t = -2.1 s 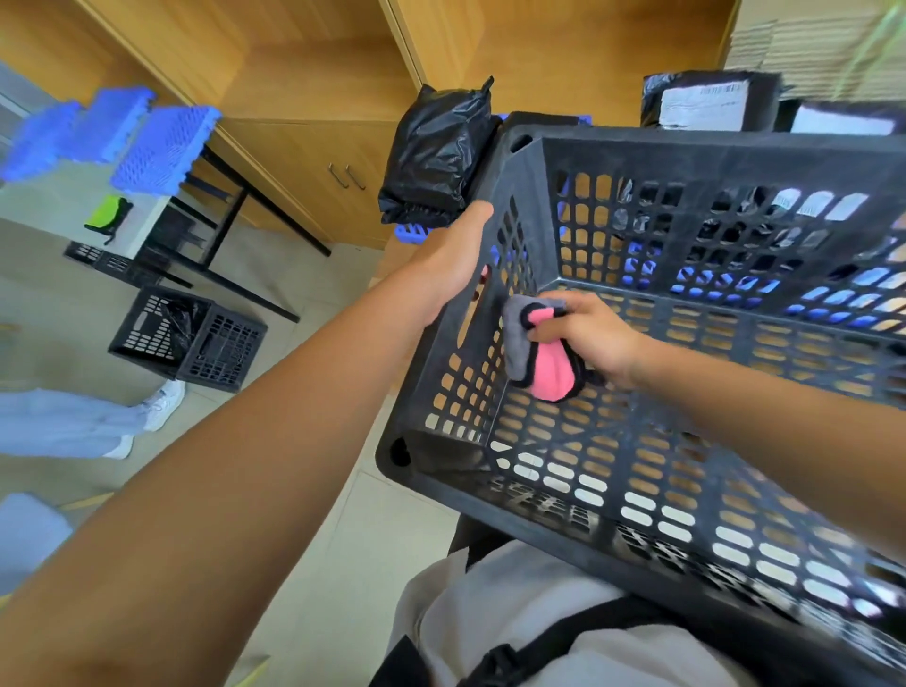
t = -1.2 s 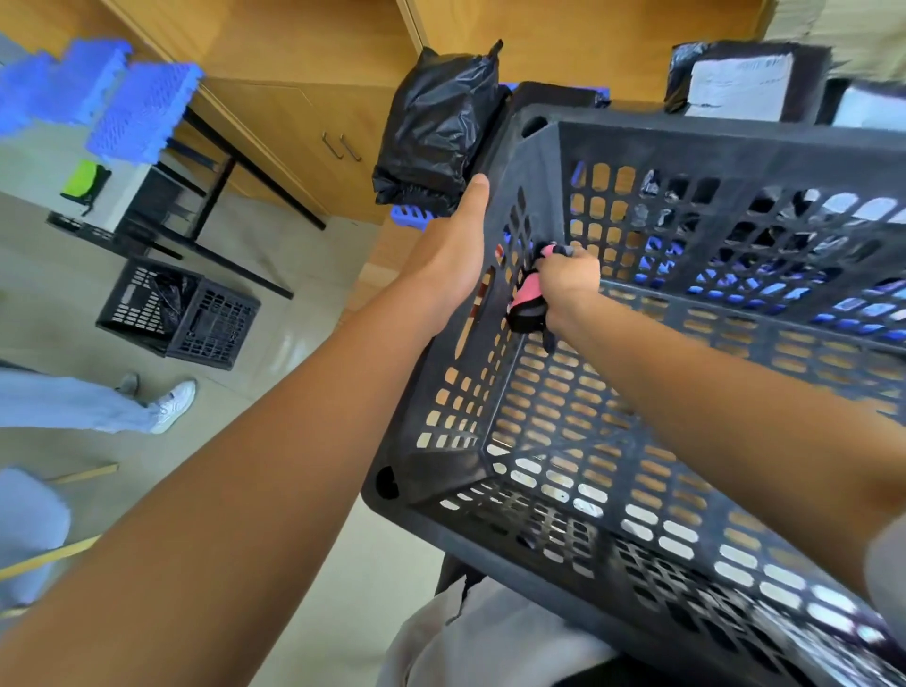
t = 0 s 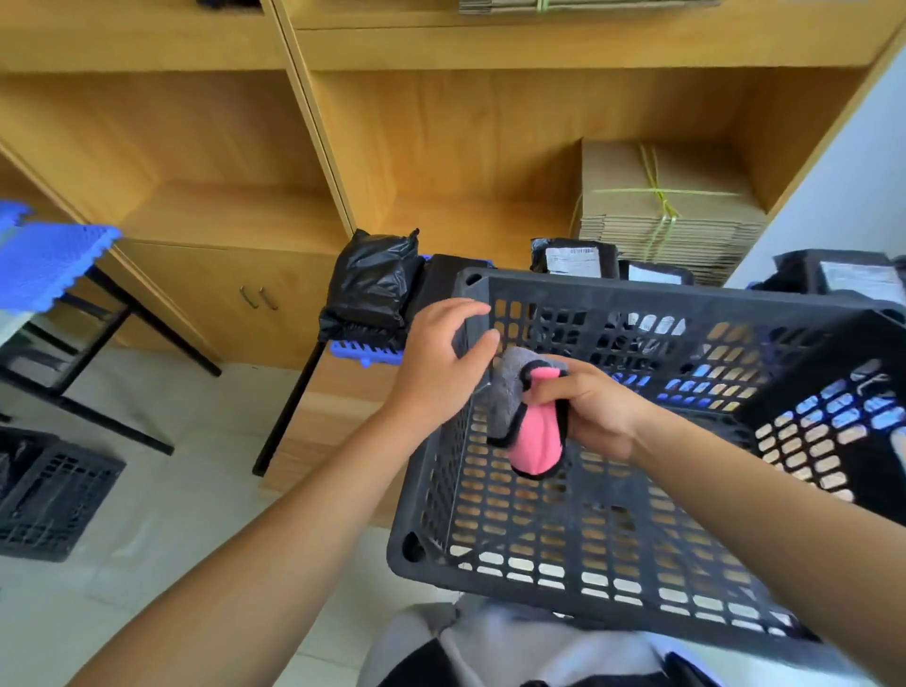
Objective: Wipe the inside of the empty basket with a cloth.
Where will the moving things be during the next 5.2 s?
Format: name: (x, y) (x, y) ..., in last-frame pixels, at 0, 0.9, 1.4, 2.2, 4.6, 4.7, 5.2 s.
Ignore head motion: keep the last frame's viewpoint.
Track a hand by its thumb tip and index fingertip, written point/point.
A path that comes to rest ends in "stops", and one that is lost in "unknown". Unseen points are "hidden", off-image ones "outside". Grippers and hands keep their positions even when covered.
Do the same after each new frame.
pink and gray cloth: (528, 414) (565, 397) (551, 399) (480, 412) (488, 359) (488, 343) (501, 311)
large black plastic basket: (644, 460) (644, 460) (644, 460) (602, 399) (610, 416) (616, 416) (627, 449)
left hand: (491, 327)/(489, 305) (551, 416)/(564, 401) (532, 424)/(555, 411) (477, 256)/(453, 290) (472, 260)/(463, 287) (474, 258)/(455, 286) (476, 257)/(463, 291)
right hand: (526, 405)/(501, 380) (577, 384)/(567, 390) (539, 382)/(518, 385) (487, 382)/(485, 388) (508, 359)/(486, 356) (507, 349)/(489, 332) (515, 307)/(501, 293)

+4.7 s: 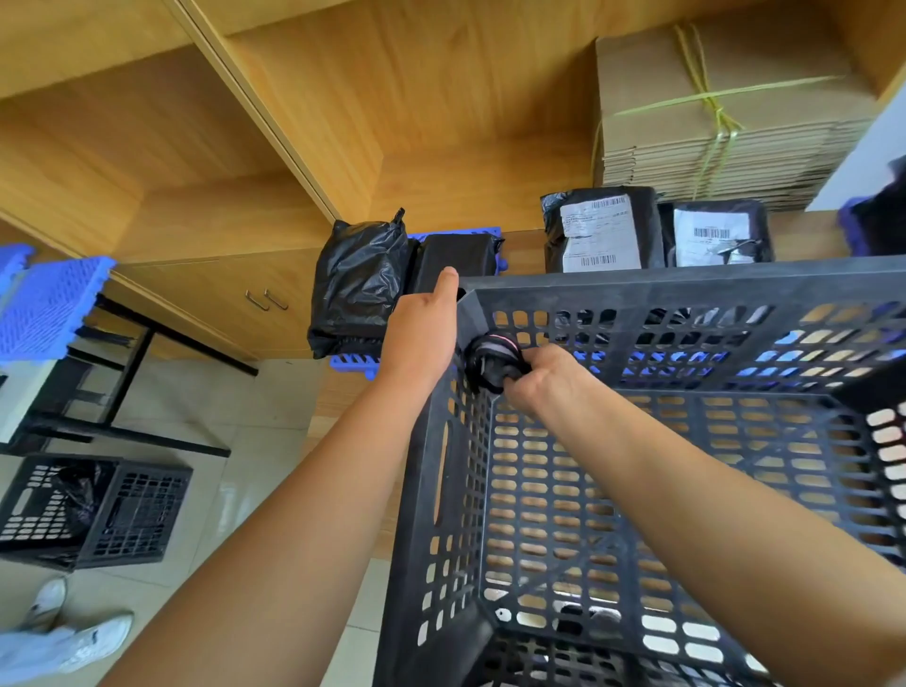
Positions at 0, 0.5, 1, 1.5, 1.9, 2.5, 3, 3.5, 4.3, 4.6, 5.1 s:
pink and gray cloth: (494, 363) (499, 332) (563, 453) (514, 395) (513, 383) (524, 313) (608, 416) (568, 407) (566, 369) (574, 349) (540, 400)
large black plastic basket: (668, 489) (688, 527) (683, 521) (650, 474) (649, 484) (664, 516) (674, 532) (685, 505) (690, 502) (696, 509) (690, 500)
left hand: (452, 269)/(429, 318) (454, 270)/(443, 318) (453, 270)/(472, 289) (507, 250)/(487, 290) (512, 252)/(492, 294) (510, 233)/(517, 282) (514, 260)/(493, 297) (558, 251)/(522, 284) (557, 259)/(531, 285) (575, 259)/(565, 286) (588, 244)/(579, 284)
right hand: (519, 364)/(492, 350) (516, 324)/(497, 307) (562, 432)/(567, 441) (523, 387)/(519, 381) (521, 381)/(510, 371) (517, 323)/(512, 316) (613, 424)/(617, 415) (578, 405)/(574, 402) (584, 359)/(568, 353) (587, 333)/(580, 323) (550, 397)/(548, 395)

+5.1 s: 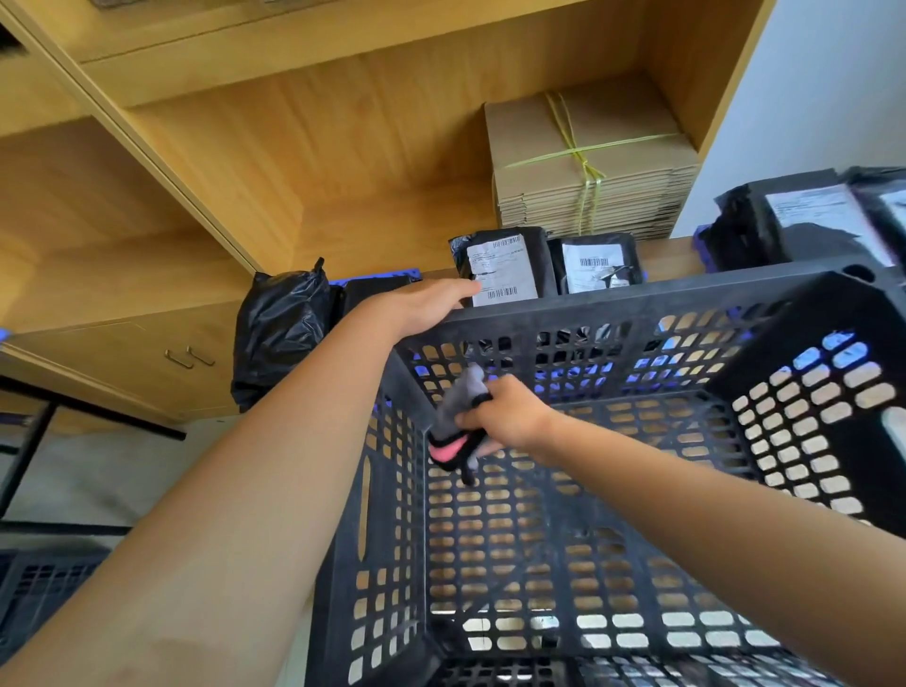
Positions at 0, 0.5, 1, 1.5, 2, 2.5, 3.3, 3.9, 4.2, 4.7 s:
pink and gray cloth: (457, 425) (502, 432) (468, 411) (457, 362) (507, 336) (619, 406) (535, 415) (552, 347) (602, 326) (621, 431)
left hand: (478, 282)/(477, 316) (498, 289)/(465, 307) (493, 299)/(482, 294) (532, 301)/(518, 335) (531, 301)/(518, 328) (522, 291)/(498, 307) (543, 283)/(524, 303) (555, 286)/(534, 307) (558, 289)/(540, 314) (549, 282)/(543, 298)
right hand: (466, 420)/(465, 419) (510, 426)/(511, 427) (476, 402)/(472, 401) (463, 352)/(455, 343) (523, 324)/(511, 312) (632, 395)/(611, 386) (551, 408)/(541, 407) (572, 334)/(555, 330) (619, 315)/(606, 310) (629, 419)/(632, 418)

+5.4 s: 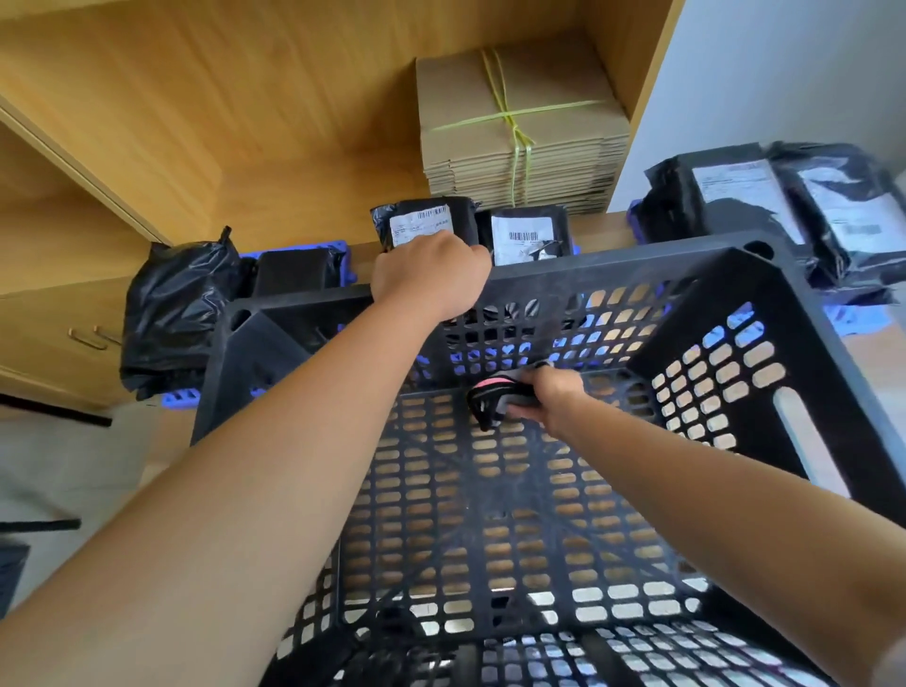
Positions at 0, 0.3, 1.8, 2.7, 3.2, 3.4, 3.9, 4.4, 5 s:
pink and gray cloth: (498, 397) (519, 361) (614, 382) (588, 405) (574, 379) (591, 374) (644, 318) (643, 259) (614, 380)
large black plastic basket: (503, 482) (502, 485) (489, 507) (539, 494) (540, 448) (550, 438) (574, 434) (551, 467) (547, 464)
left hand: (457, 253)/(448, 278) (457, 257)/(458, 284) (639, 397)/(633, 315) (575, 395)/(572, 397) (566, 371)/(562, 369) (583, 374)/(592, 367) (638, 316)/(650, 301) (631, 269)/(642, 259) (617, 370)/(611, 376)
right hand: (518, 378)/(514, 378) (540, 331)/(541, 332) (603, 370)/(632, 373) (702, 291)/(711, 227) (740, 281)/(735, 245) (738, 285)/(737, 245) (756, 238)/(740, 243) (783, 232)/(761, 267) (771, 233)/(762, 266)

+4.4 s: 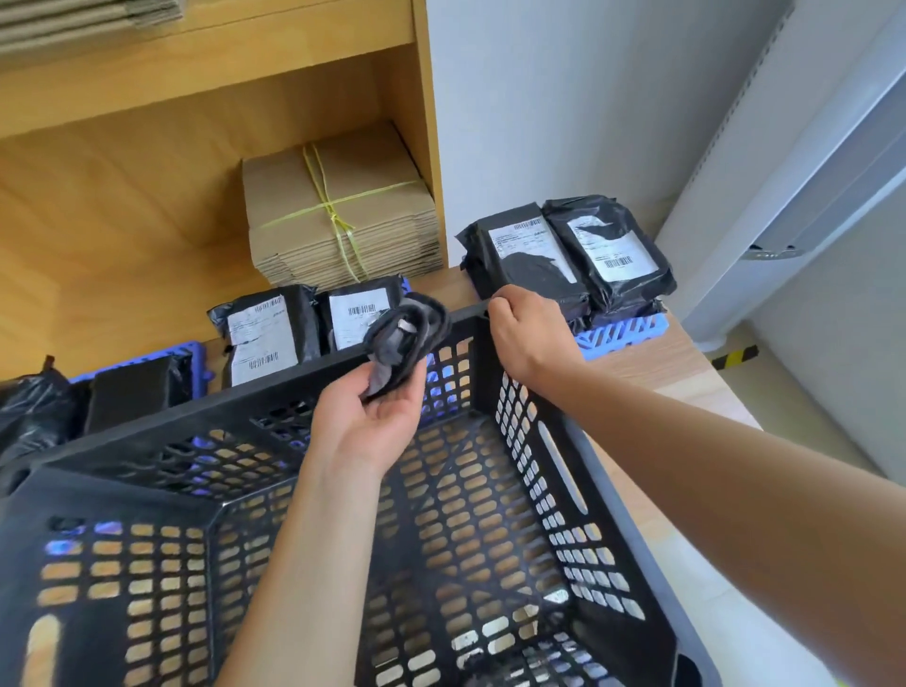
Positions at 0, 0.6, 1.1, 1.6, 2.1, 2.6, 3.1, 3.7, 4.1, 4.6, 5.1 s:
pink and gray cloth: (403, 341) (455, 428) (469, 403) (461, 337) (354, 278) (449, 471) (478, 424) (479, 430) (490, 467) (489, 456) (468, 433)
large black plastic basket: (354, 545) (352, 543) (360, 529) (357, 553) (355, 570) (345, 585) (365, 551) (381, 534) (374, 543) (367, 546) (376, 535)
left hand: (391, 354)/(407, 339) (452, 420)/(455, 424) (471, 406)/(479, 392) (471, 349)/(476, 321) (366, 298)/(388, 268) (457, 471)/(452, 469) (459, 442)/(466, 420) (463, 458)/(468, 446) (492, 471)/(498, 470) (473, 463)/(481, 462) (463, 445)/(467, 431)
right hand: (503, 300)/(501, 328) (497, 302)/(505, 326) (497, 300)/(504, 326) (501, 295)/(505, 328) (505, 288)/(512, 327) (517, 386)/(539, 318) (533, 390)/(546, 388) stops

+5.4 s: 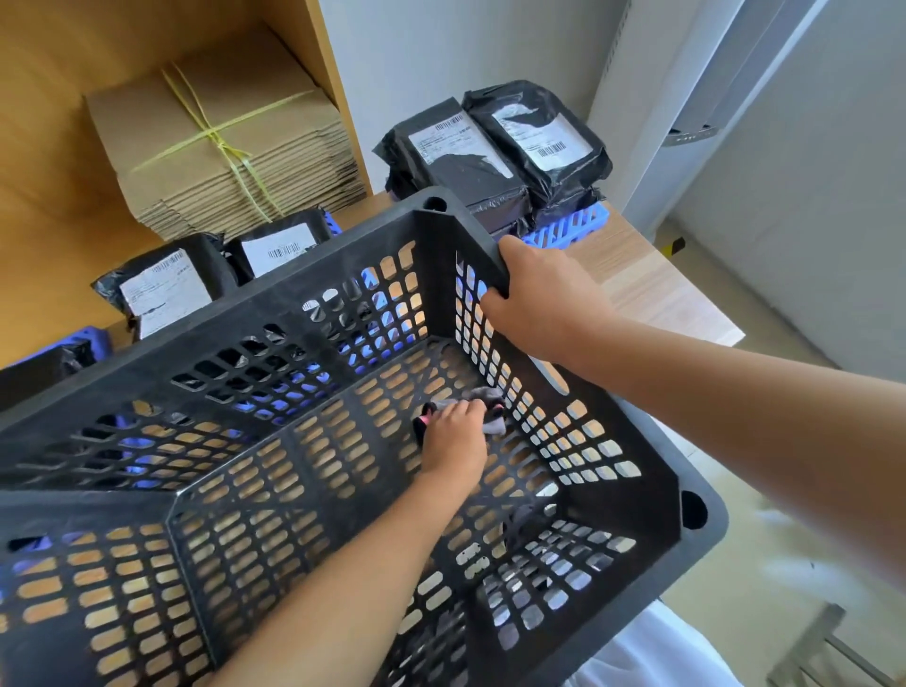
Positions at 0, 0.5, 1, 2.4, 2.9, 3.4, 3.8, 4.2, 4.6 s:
pink and gray cloth: (467, 412) (443, 348) (446, 357) (467, 387) (508, 438) (507, 528) (412, 365) (432, 382) (475, 441)
left hand: (472, 423)/(479, 410) (435, 361)/(434, 350) (434, 372)/(432, 351) (459, 402)/(455, 387) (513, 455)/(522, 449) (517, 524)/(512, 522) (399, 376)/(398, 365) (418, 394)/(419, 392) (460, 455)/(456, 442)

